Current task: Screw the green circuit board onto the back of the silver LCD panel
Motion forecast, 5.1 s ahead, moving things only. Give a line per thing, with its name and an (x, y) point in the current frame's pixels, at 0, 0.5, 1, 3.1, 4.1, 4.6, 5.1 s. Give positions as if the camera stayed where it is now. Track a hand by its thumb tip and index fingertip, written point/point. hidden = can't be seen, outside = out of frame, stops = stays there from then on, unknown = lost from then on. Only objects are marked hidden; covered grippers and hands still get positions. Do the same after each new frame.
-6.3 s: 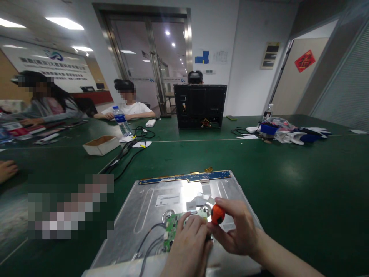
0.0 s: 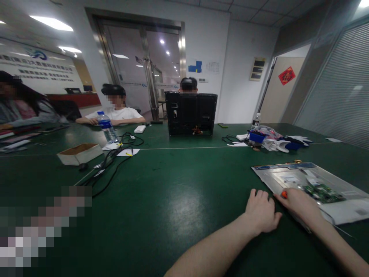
silver LCD panel: (316, 190) (330, 178) (328, 178) (193, 231) (173, 234) stops
orange and black screwdriver: (285, 195) (322, 191) (326, 196) hidden (207, 211) (210, 213) (216, 206)
left hand: (285, 216)/(272, 203) (277, 259)/(267, 244) (258, 274)/(250, 254) (169, 219)/(170, 198) (148, 226)/(163, 216) (163, 221)/(168, 224) (158, 219)/(159, 223)
right hand: (276, 193)/(283, 202) (309, 185)/(324, 200) (315, 195)/(330, 207) unknown

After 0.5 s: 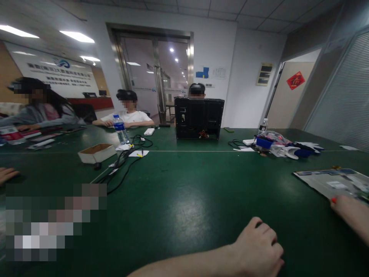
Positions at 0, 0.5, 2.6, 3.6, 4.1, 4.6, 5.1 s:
silver LCD panel: (343, 187) (341, 187) (200, 232) (180, 233) stops
orange and black screwdriver: (334, 201) (340, 207) hidden (213, 213) (216, 215) (223, 209) (217, 210)
left hand: (286, 268)/(275, 252) outside/(257, 261) (177, 218)/(177, 198) (158, 223)/(171, 215) (172, 220)/(176, 223) (167, 217)/(168, 222) (163, 214)/(164, 219)
right hand: (320, 194)/(338, 210) (328, 204)/(344, 218) unknown

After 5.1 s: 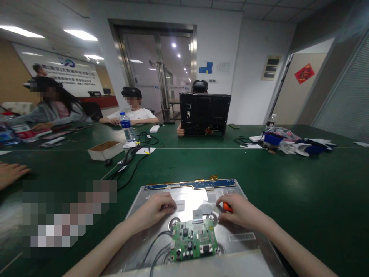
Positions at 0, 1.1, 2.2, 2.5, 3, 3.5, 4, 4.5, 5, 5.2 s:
green circuit board: (194, 239) (194, 239) (194, 239) (194, 239) (194, 239) (193, 236) (192, 222) (193, 239) stops
orange and black screwdriver: (227, 207) (219, 200) (195, 196) (182, 199) (208, 206) (225, 246) (224, 229) (231, 236) stops
left hand: (173, 210)/(174, 215) (171, 207)/(175, 212) (171, 208)/(176, 211) (170, 210)/(175, 211) (166, 218)/(170, 214) (166, 235)/(181, 232) (171, 222)/(175, 225) (168, 237)/(179, 227) (170, 240)/(178, 226) (170, 240)/(178, 226)
right hand: (220, 217)/(217, 209) (217, 206)/(216, 208) (195, 206)/(193, 205) (183, 207)/(181, 207) (204, 211)/(198, 208) (215, 240)/(207, 233) (216, 231)/(210, 227) (223, 236)/(214, 230) (217, 261)/(209, 223) (219, 256)/(209, 221)

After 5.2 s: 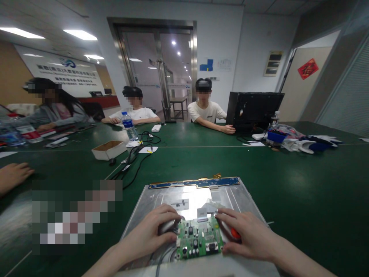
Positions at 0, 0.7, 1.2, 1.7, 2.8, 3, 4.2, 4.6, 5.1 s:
green circuit board: (199, 237) (209, 230) stops
orange and black screwdriver: (236, 234) (258, 228) (258, 210) (239, 198) (240, 202) (240, 200) (193, 186) (190, 190) (189, 190)
small black screw: hidden (180, 204) (180, 204) (184, 200) (191, 215) (191, 216) (191, 215) hidden hidden
left hand: (176, 238)/(183, 224) (159, 239)/(165, 208) (175, 216)/(176, 202) (183, 204)/(182, 203) (189, 218)/(189, 219) stops
right hand: (224, 254)/(214, 219) (255, 197)/(247, 215) (257, 185)/(249, 200) (239, 176)/(232, 190) (240, 179)/(234, 193) (241, 177)/(234, 191) (185, 195)/(187, 176) (183, 199)/(183, 183) (183, 200)/(182, 182)

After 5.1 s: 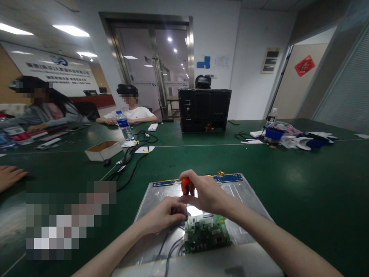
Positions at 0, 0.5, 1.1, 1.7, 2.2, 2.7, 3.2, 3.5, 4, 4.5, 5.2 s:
right hand: (180, 201)/(178, 183) (187, 200)/(179, 187) (185, 200)/(175, 186) (185, 201)/(180, 191) (185, 199)/(179, 186) (183, 200)/(184, 189) (186, 198)/(187, 191) (189, 199)/(184, 192) (188, 200)/(183, 191) (187, 198)/(182, 189) (184, 198)/(179, 184)

